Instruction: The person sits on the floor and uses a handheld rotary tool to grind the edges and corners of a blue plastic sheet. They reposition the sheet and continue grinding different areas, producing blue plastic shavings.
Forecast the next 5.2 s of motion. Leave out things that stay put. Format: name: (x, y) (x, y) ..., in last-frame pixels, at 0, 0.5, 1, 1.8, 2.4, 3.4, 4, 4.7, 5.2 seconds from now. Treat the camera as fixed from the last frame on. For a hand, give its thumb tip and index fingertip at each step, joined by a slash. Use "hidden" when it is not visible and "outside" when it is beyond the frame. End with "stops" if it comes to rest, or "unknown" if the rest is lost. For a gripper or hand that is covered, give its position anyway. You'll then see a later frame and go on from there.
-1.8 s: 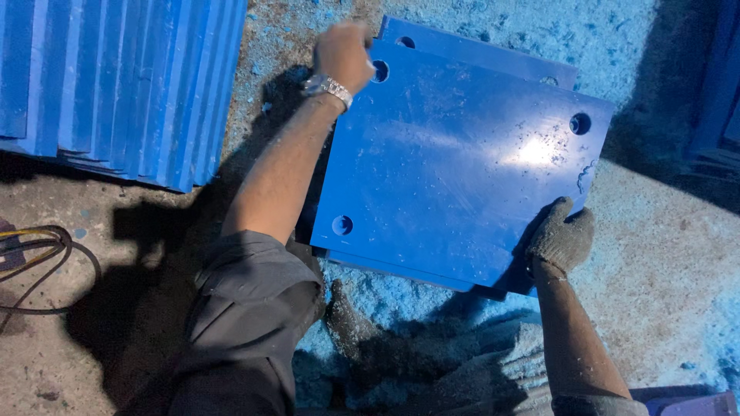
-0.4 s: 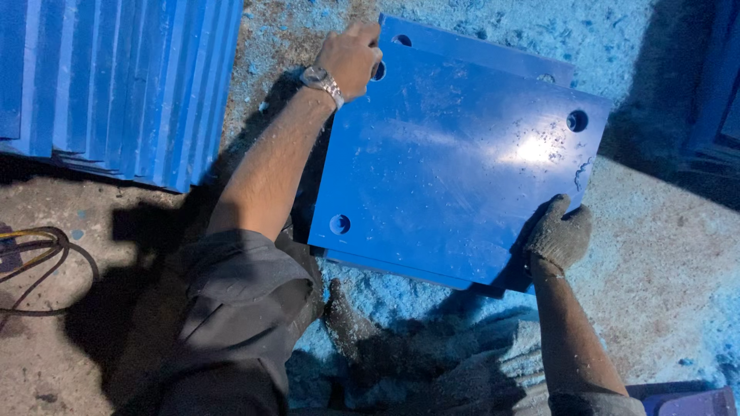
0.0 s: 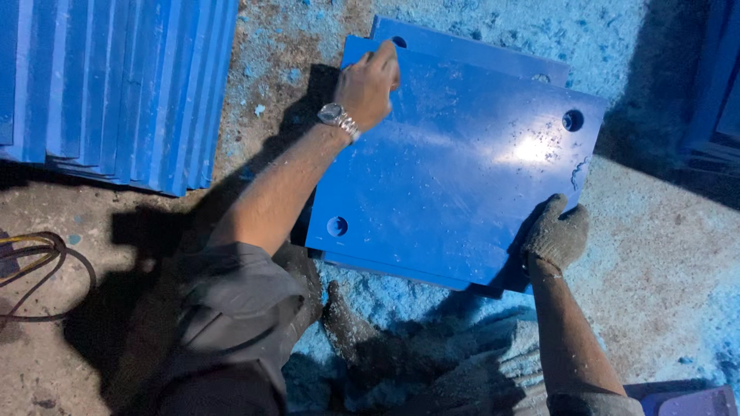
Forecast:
blue plastic sheet with four corner holes: (454, 164) (454, 163) (455, 164) (472, 183) stops
left hand: (386, 73)/(386, 78) (369, 89)/(369, 78) (371, 90)/(374, 78) (531, 269)/(540, 248) (560, 295)/(569, 277) (532, 287)/(559, 270) (607, 361)/(605, 331) (633, 297)/(681, 277) (602, 381)/(612, 382)
right hand: (559, 196)/(571, 210) (558, 193)/(576, 206) (559, 198)/(569, 213) (569, 257)/(575, 249) outside outside (670, 374)/(661, 324) (657, 356)/(647, 313) (646, 350)/(636, 311)

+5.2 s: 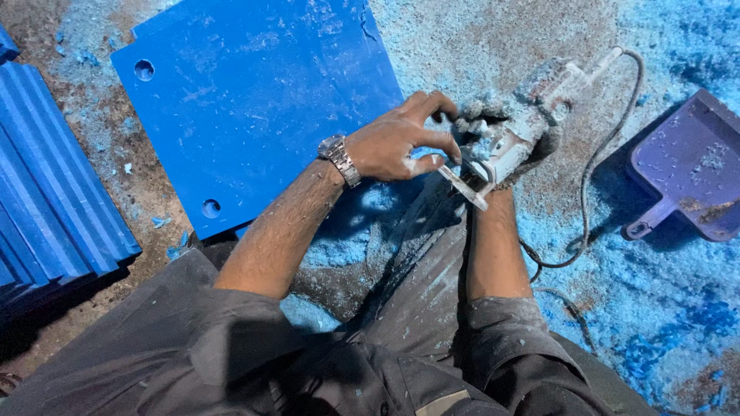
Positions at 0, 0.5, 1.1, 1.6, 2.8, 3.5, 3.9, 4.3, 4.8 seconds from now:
gray corded handheld rotary tool: (517, 127) (510, 132) (500, 131) (501, 133) (498, 128) (501, 101) (513, 106) (472, 106) (463, 110)
left hand: (442, 170)/(454, 164) (400, 183)/(448, 179) (381, 123)/(402, 112) (395, 198)/(439, 182) (428, 185)/(428, 169) (314, 74)/(267, 62) (387, 47)/(357, 10) (375, 27)/(375, 10) (382, 158)/(372, 132)
right hand: (493, 113)/(485, 86) (490, 117)/(481, 90) (491, 110)/(482, 86) (481, 118)/(470, 96) (479, 115)/(465, 97) (514, 90)/(500, 71) (517, 95)/(504, 77) (500, 96)/(487, 81) (499, 100)/(483, 85)

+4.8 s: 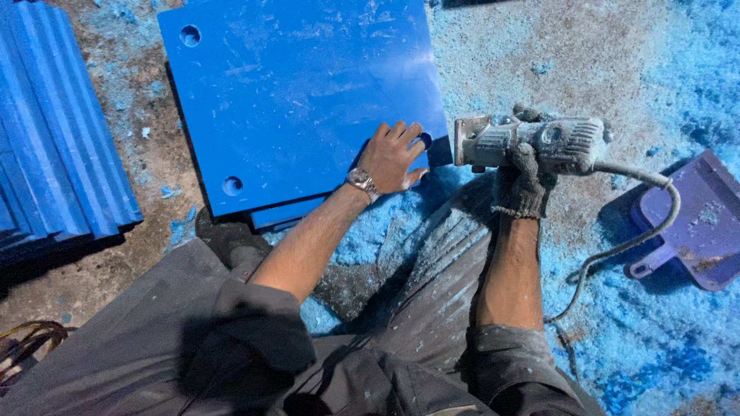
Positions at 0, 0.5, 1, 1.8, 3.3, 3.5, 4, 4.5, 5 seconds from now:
gray corded handheld rotary tool: (530, 144) (505, 152) (526, 163) (513, 164) (483, 156) (482, 156) (482, 159) (482, 153) (484, 150)
left hand: (420, 172)/(417, 145) (435, 146)/(428, 129) (526, 206)/(565, 154) (521, 200)/(560, 145) (409, 160)/(439, 142) (413, 158)/(440, 142) (412, 161)/(438, 142) (424, 165)/(439, 137) (415, 157)/(442, 134)
right hand: (551, 139)/(535, 122) (536, 133)/(519, 119) (526, 145)/(511, 127) (521, 151)/(508, 136) (489, 161)/(482, 146) (488, 162)/(481, 148) (486, 152)/(479, 139) stops

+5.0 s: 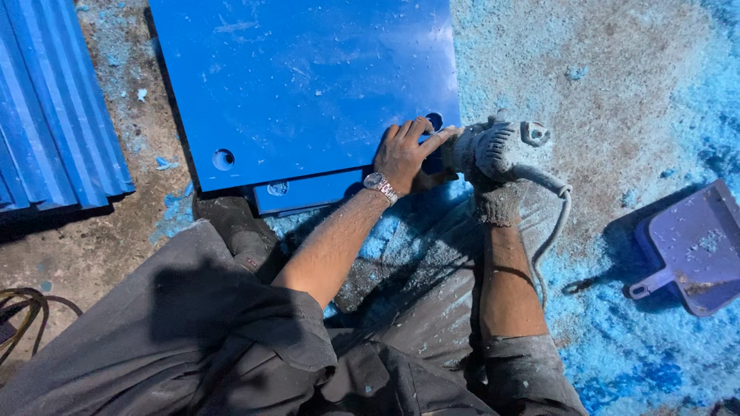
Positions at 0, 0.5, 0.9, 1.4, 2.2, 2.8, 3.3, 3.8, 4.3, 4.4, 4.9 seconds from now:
gray corded handheld rotary tool: (496, 148) (495, 150) (497, 154) (496, 148) (495, 143) (497, 141) (493, 138) (496, 137) (496, 131) (496, 130) (496, 121)
left hand: (421, 147)/(454, 127) (405, 158)/(434, 125) (409, 151)/(429, 133) (410, 144)/(427, 132) (411, 147)/(429, 132) (423, 162)/(431, 136) (444, 169)/(431, 139) (443, 168)/(434, 144) (444, 183)/(433, 137) (448, 183)/(432, 136) (454, 183)/(435, 142)
right hand: (498, 152)/(493, 140) (493, 151)/(489, 141) (491, 151)/(487, 142) (491, 150)/(488, 142) (488, 143)/(486, 138) (486, 140)/(484, 137) (480, 141)/(481, 139) (473, 140)/(481, 137) (468, 140)/(479, 128) (467, 139)/(480, 126) (465, 134)/(477, 124)

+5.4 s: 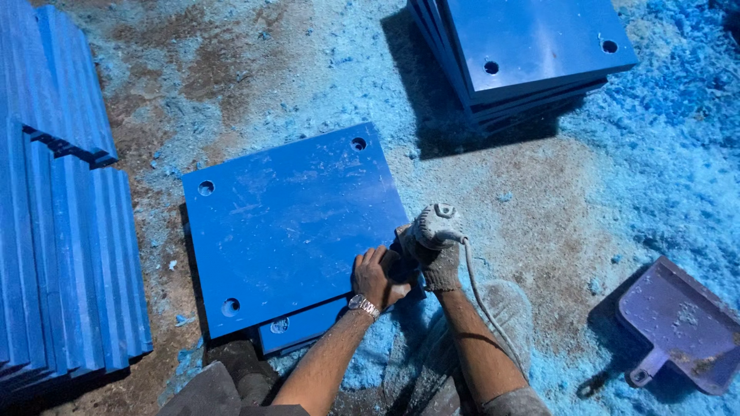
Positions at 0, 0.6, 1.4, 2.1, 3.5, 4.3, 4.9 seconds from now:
gray corded handheld rotary tool: (430, 229) (424, 224) (425, 216) (426, 206) (421, 196) (420, 189) (419, 196)
left hand: (406, 288)/(384, 251) (403, 288)/(391, 262) (409, 288)/(397, 260) (412, 288)/(396, 255) (409, 282)/(396, 264) (408, 283)/(394, 263) (403, 292)/(397, 279)
right hand: (412, 244)/(418, 233) (418, 230)/(417, 219) (408, 221)/(412, 217) (405, 219)/(414, 209) (410, 198)/(410, 194) (403, 195)/(409, 188) (405, 205)/(407, 202)

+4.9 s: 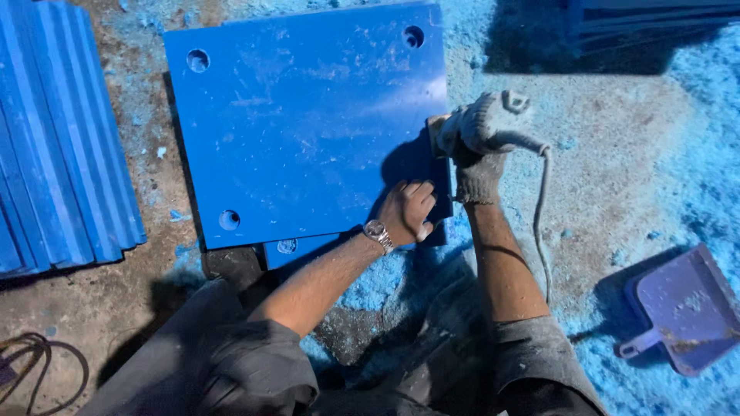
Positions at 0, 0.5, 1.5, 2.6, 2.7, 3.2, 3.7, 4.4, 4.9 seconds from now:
blue plastic sheet with four corner holes: (311, 125) (323, 157) (327, 179) (325, 177) (325, 177) (325, 178) (326, 178) (327, 180) (327, 185)
gray corded handheld rotary tool: (480, 125) (482, 169) (480, 201) (484, 186) (485, 185) (484, 179) (485, 174) (484, 164) (482, 161)
left hand: (424, 227)/(421, 212) (427, 261)/(420, 249) (413, 150)/(413, 76) (413, 148)/(412, 76) (413, 149)/(412, 76) (413, 150)/(412, 78) (413, 150)/(412, 78) (413, 153)/(412, 78) (413, 159)/(412, 82)
right hand: (459, 133)/(461, 128) (458, 179)/(466, 175) (456, 204)/(462, 194) (456, 195)/(468, 185) (458, 192)/(471, 182) (455, 188)/(471, 177) (454, 180)/(469, 169) (452, 171)/(470, 160) (452, 166)/(470, 153)

